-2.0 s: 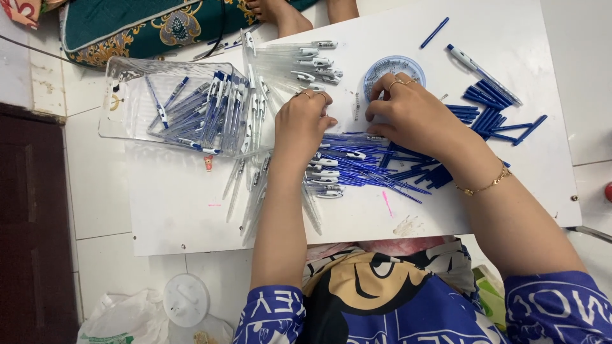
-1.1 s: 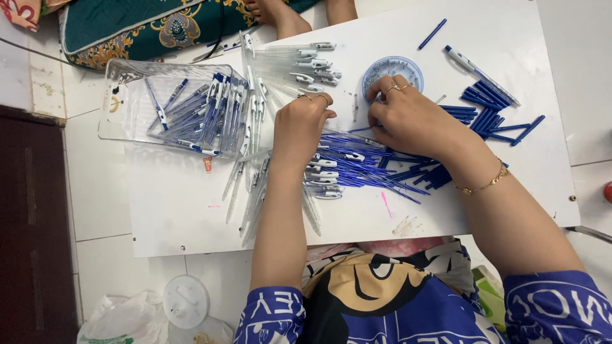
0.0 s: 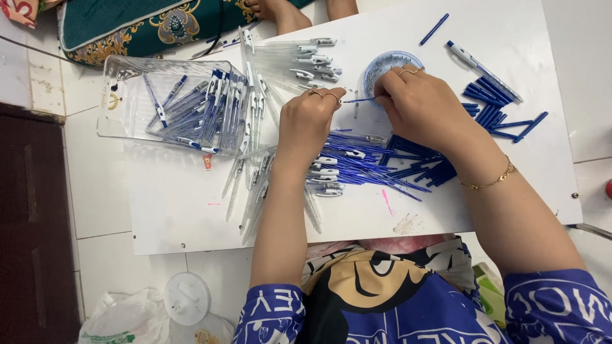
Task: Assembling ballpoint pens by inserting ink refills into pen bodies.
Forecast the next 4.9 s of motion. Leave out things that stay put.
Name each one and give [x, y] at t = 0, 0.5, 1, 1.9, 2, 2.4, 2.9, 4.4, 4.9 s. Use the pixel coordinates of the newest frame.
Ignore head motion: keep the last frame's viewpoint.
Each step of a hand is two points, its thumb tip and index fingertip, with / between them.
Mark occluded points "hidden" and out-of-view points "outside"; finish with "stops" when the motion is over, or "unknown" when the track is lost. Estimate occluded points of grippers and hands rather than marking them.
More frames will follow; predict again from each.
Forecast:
thin blue ink refill: [368, 99] [367, 99] [358, 104] [311, 59] [307, 59] [280, 59] [282, 59] [249, 66] [274, 62]
clear pen barrel with white clip: [354, 137] [354, 137] [354, 137] [348, 136] [348, 136] [358, 95] [323, 140] [307, 186] [307, 186]
left hand: [339, 99]/[343, 95] [338, 103]/[346, 103] [340, 105]/[349, 108] [327, 75]/[321, 75] [324, 74]/[319, 74] [319, 75]/[311, 74] [319, 73]/[311, 71] [267, 66]/[275, 73] [294, 68]/[299, 75]
right hand: [384, 97]/[385, 93] [385, 96]/[384, 92] [370, 104]/[366, 101] [362, 140]/[368, 134] [366, 141]/[374, 137] [375, 109]/[379, 103] [366, 114]/[367, 115] [339, 127]/[346, 129] [347, 124]/[349, 128]

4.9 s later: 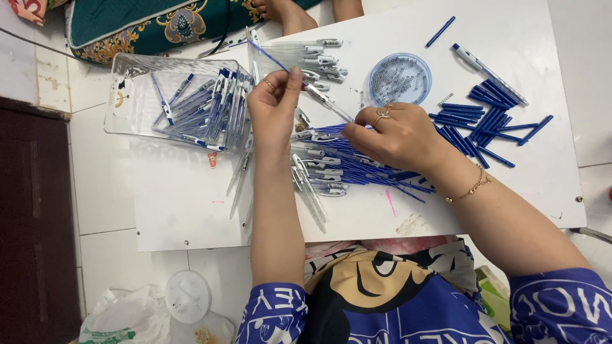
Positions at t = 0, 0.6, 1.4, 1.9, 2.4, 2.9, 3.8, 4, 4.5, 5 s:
thin blue ink refill: [277, 63] [295, 45] hidden hidden hidden hidden hidden hidden hidden hidden
clear pen barrel with white clip: [337, 110] [326, 132] hidden hidden hidden hidden hidden hidden hidden hidden
dark blue plastic tube: hidden hidden hidden [447, 112] [387, 74] [384, 87] [381, 94] stops
left hand: [297, 69]/[302, 76] [303, 70]/[320, 94] [315, 75]/[318, 77] [360, 93]/[346, 102] [352, 101]/[346, 101] [355, 101]/[352, 98] [357, 104]/[355, 93] [356, 104]/[356, 95] stops
right hand: [349, 126]/[351, 129] [357, 117]/[365, 80] [451, 117]/[444, 103] [448, 122]/[454, 116] [390, 70]/[389, 69] [388, 78]/[385, 78] [376, 92]/[379, 92] stops

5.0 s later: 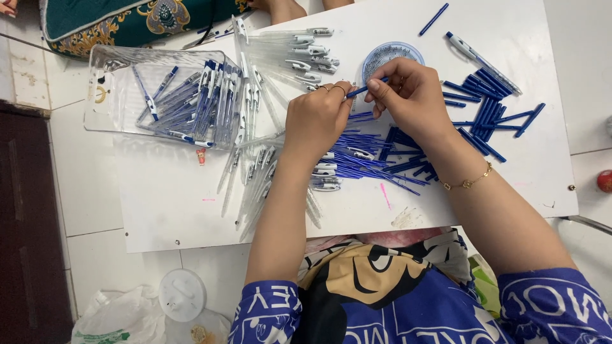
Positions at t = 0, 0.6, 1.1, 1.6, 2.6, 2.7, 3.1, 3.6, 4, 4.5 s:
clear pen barrel with white clip: hidden [340, 108] [330, 94] [323, 91] [301, 87] [300, 86] [301, 87] [315, 89] [328, 90] hidden
dark blue plastic tube: [366, 89] [365, 99] [377, 81] [382, 75] [390, 68] [391, 67] [390, 70] [375, 83] hidden hidden
left hand: [345, 99]/[348, 87] [347, 106]/[347, 96] [345, 99]/[348, 68] [339, 89]/[337, 79] [336, 76]/[313, 78] [337, 76]/[314, 78] [336, 76]/[315, 78] [350, 87]/[337, 79] [352, 89]/[354, 77] [344, 84]/[304, 46]
right hand: [367, 84]/[370, 84] [353, 100]/[357, 96] [372, 77]/[374, 79] [387, 66]/[391, 68] [397, 58]/[394, 62] [399, 57]/[397, 63] [394, 61]/[395, 64] [371, 83]/[375, 83] [366, 90]/[364, 78] [368, 89]/[364, 56]

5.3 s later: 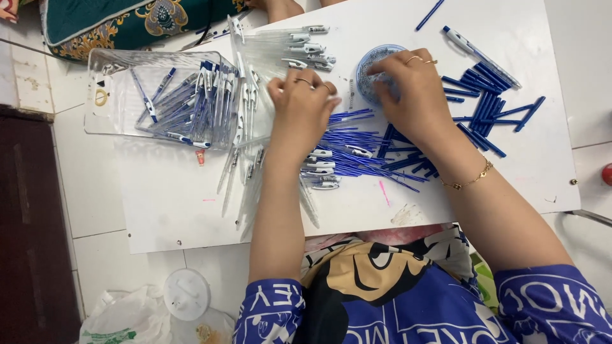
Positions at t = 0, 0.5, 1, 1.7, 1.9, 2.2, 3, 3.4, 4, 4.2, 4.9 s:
thin blue ink refill: [342, 114] [339, 113] [330, 64] [314, 62] [319, 64] [319, 65] [340, 71] [336, 75] [296, 41] [309, 41] [359, 69]
small metal spring: hidden hidden [360, 96] [347, 95] [347, 97] [349, 95] [353, 91] [353, 86] hidden hidden hidden
dark blue plastic tube: hidden hidden hidden hidden hidden hidden hidden hidden [387, 142] [387, 141] [391, 97]
left hand: [337, 100]/[335, 92] [321, 116]/[329, 112] [320, 84]/[325, 58] [329, 77]/[331, 68] [335, 82]/[336, 72] [335, 81]/[336, 73] [350, 88]/[352, 83] [348, 89]/[349, 81] [316, 69]/[315, 75] [326, 73]/[320, 78] [345, 90]/[338, 88]
right hand: [381, 86]/[373, 76] [372, 93]/[365, 97] [373, 79]/[371, 61] [351, 104]/[348, 94] [350, 105]/[348, 96] [351, 103]/[349, 94] [354, 100]/[354, 92] [358, 93]/[361, 75] [395, 112]/[391, 95] [400, 147]/[393, 127] [409, 97]/[403, 89]

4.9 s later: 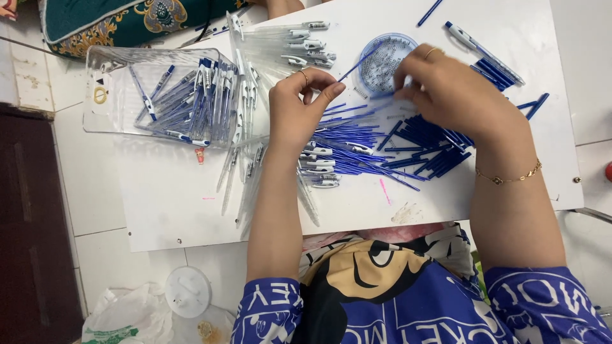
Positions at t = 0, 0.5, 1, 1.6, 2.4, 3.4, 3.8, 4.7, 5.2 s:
thin blue ink refill: [358, 65] [367, 73] [366, 77] [368, 66] [357, 68] [354, 82] [359, 86] [358, 84] [346, 91]
dark blue plastic tube: [390, 94] [411, 50] [405, 56] [397, 55] [401, 54] [389, 71] [403, 67] [403, 70] [375, 90]
left hand: [344, 87]/[337, 85] [343, 93]/[337, 91] [344, 98]/[338, 96] [346, 75]/[318, 37] [310, 85]/[311, 83] [311, 89]/[313, 85] stops
right hand: [409, 93]/[403, 85] [424, 42]/[410, 42] [423, 46]/[406, 49] [408, 48]/[397, 49] [415, 45]/[402, 46] [410, 60]/[390, 62] [419, 59]/[406, 56] [420, 65]/[408, 58] [383, 90]/[374, 84]

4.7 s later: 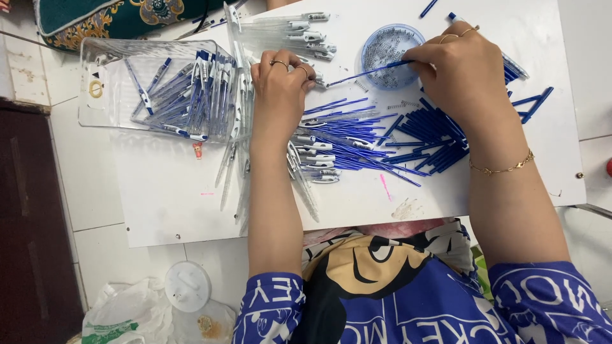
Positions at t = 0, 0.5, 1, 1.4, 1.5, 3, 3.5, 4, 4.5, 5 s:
thin blue ink refill: [358, 76] [345, 83] [343, 85] hidden hidden hidden hidden hidden hidden hidden
dark blue plastic tube: [404, 62] [375, 82] [376, 85] [367, 79] [366, 81] hidden hidden hidden hidden hidden
clear pen barrel with white clip: [292, 73] [287, 76] [282, 84] [308, 83] [314, 84] [188, 68] hidden hidden hidden hidden
thin blue ink refill: hidden hidden hidden hidden hidden [334, 118] [341, 116] [388, 87] [397, 86] [397, 83]
left hand: [311, 81]/[312, 77] [313, 82]/[313, 76] [313, 83]/[314, 78] [337, 81]/[337, 75] [344, 83]/[345, 77] [201, 57]/[192, 45] [218, 64]/[201, 45] [333, 86]/[341, 75] [337, 97]/[349, 84] [337, 98]/[348, 86]
right hand: [421, 57]/[409, 49] [383, 83]/[374, 77] [381, 87]/[375, 81] [378, 81]/[372, 73] [375, 85]/[368, 78] [374, 89]/[368, 82] [360, 97]/[360, 96] [431, 76]/[414, 65] [450, 82]/[430, 71] [453, 80]/[431, 71]

